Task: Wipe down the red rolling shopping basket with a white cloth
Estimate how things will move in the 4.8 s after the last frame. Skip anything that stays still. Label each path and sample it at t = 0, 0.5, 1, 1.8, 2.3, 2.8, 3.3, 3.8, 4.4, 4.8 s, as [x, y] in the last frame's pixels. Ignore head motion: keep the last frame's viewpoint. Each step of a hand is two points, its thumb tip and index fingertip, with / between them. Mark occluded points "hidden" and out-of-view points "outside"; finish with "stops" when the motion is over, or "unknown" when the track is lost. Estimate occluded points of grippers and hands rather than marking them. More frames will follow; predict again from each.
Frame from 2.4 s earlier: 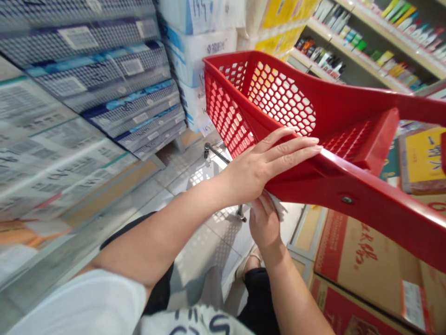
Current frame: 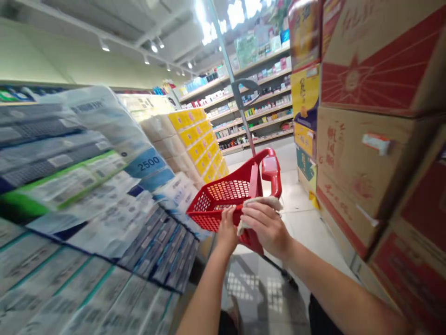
red rolling shopping basket: [233, 200] [240, 211] [239, 218] [227, 227] [218, 233] [215, 236] [222, 239] [230, 233] [235, 231] [234, 233]
white cloth: [259, 207] [248, 226] [242, 224] [233, 226] [223, 250] [234, 253] [245, 271] [237, 276] [236, 270] [232, 284]
left hand: [233, 225]/[236, 207] [239, 239]/[242, 217] [238, 245]/[237, 226] [234, 246]/[239, 227] [225, 248]/[232, 235] [223, 251]/[236, 239] [228, 262]/[241, 249] [220, 254]/[232, 242] [228, 253]/[236, 242] [220, 255]/[233, 246]
right hand: [250, 219]/[241, 215] [259, 223]/[257, 223] [249, 229]/[253, 228] [241, 231]/[235, 219] [226, 256]/[230, 251] [241, 256]/[223, 241] [250, 275]/[236, 260] [244, 282]/[229, 273] [239, 271]/[238, 258] [244, 290]/[226, 273]

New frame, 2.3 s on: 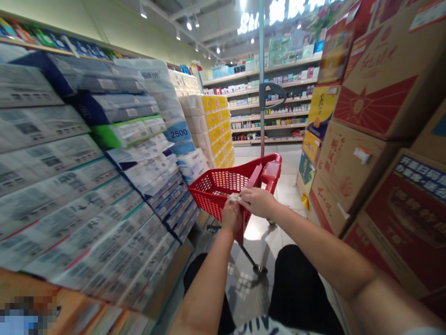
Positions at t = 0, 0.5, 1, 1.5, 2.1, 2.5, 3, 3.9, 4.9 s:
red rolling shopping basket: [233, 189] [232, 189] [237, 191] [243, 189] [247, 189] [247, 189] [252, 188] [260, 180] [263, 182]
white cloth: [236, 198] [244, 201] [250, 211] [244, 212] [244, 210] [241, 215] [254, 206] [256, 193] [254, 192]
left hand: [236, 200]/[240, 196] [236, 199]/[244, 196] [240, 204]/[247, 202] [234, 201]/[241, 198] [239, 201]/[244, 198] [234, 200]/[242, 200] [249, 204]/[253, 197] [256, 198]/[254, 191] [253, 191]/[249, 194]
right hand: [239, 200]/[240, 201] [248, 204]/[238, 192] [253, 214]/[245, 205] [249, 216]/[240, 210] [246, 210]/[247, 204] [248, 220]/[238, 209] [262, 193]/[257, 191] [263, 185]/[260, 180] [261, 186]/[258, 181]

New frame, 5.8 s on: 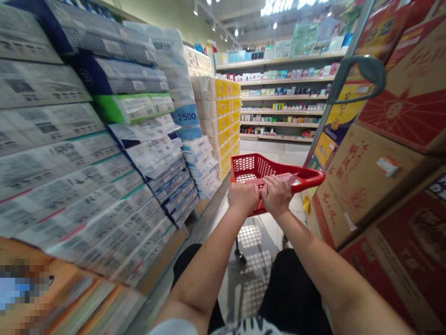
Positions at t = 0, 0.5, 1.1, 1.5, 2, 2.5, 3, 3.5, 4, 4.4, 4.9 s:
red rolling shopping basket: [265, 179] [261, 179] [264, 190] [267, 212] [262, 209] [264, 205] stops
left hand: [256, 186]/[249, 191] [254, 188]/[248, 192] [253, 192]/[247, 194] [254, 211]/[246, 215] [251, 213]/[247, 208] [253, 206]/[247, 208] [254, 205]/[246, 210] [265, 211]/[255, 209] [256, 206]/[248, 210] [255, 206]/[247, 206] [261, 207]/[250, 208]
right hand: [265, 185]/[262, 179] [263, 184]/[260, 179] [260, 187]/[257, 182] [265, 205]/[260, 201] [259, 196]/[259, 196] [257, 192]/[260, 197] [258, 193]/[259, 197] [262, 196]/[264, 198] [262, 200]/[258, 196] [260, 206]/[257, 197] [263, 206]/[260, 196]

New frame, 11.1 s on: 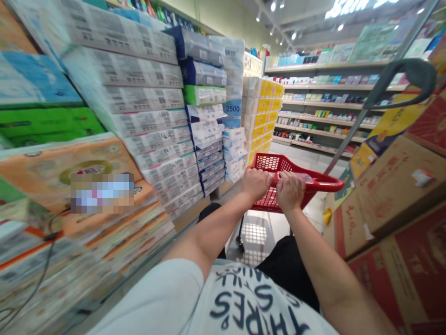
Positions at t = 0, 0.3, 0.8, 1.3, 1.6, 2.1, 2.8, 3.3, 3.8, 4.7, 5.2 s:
left hand: [273, 177]/[267, 179] [273, 175]/[265, 179] [271, 173]/[264, 179] [272, 175]/[265, 179] [269, 176]/[264, 178] [270, 173]/[264, 178] [268, 175]/[265, 177] [271, 172]/[264, 177] [265, 177]/[262, 172] stops
right hand: [280, 180]/[280, 173] [280, 180]/[280, 173] [281, 180]/[281, 173] [281, 180]/[281, 173] [281, 179]/[281, 172] [282, 178]/[281, 171] [280, 175]/[275, 173] [289, 181]/[287, 172] [285, 179]/[288, 171] [282, 181]/[286, 172] [280, 187]/[285, 178]

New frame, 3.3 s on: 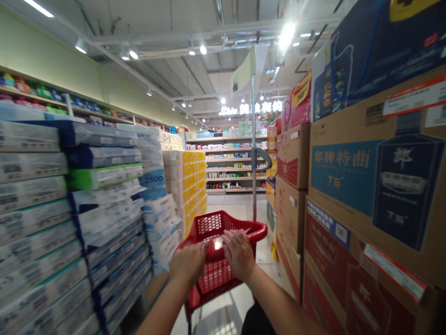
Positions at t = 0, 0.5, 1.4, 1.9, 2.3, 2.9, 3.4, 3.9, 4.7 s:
left hand: [206, 245]/[202, 254] [202, 254]/[198, 248] [201, 250]/[197, 248] [201, 260]/[198, 249] [202, 251]/[200, 247] [206, 259]/[202, 247] [206, 255]/[202, 248] [206, 251]/[201, 249] [211, 258]/[207, 243]
right hand: [226, 247]/[221, 238] [223, 245]/[223, 234] [220, 250]/[221, 238] [220, 259]/[221, 246] [222, 254]/[223, 243] [224, 255]/[225, 244] stops

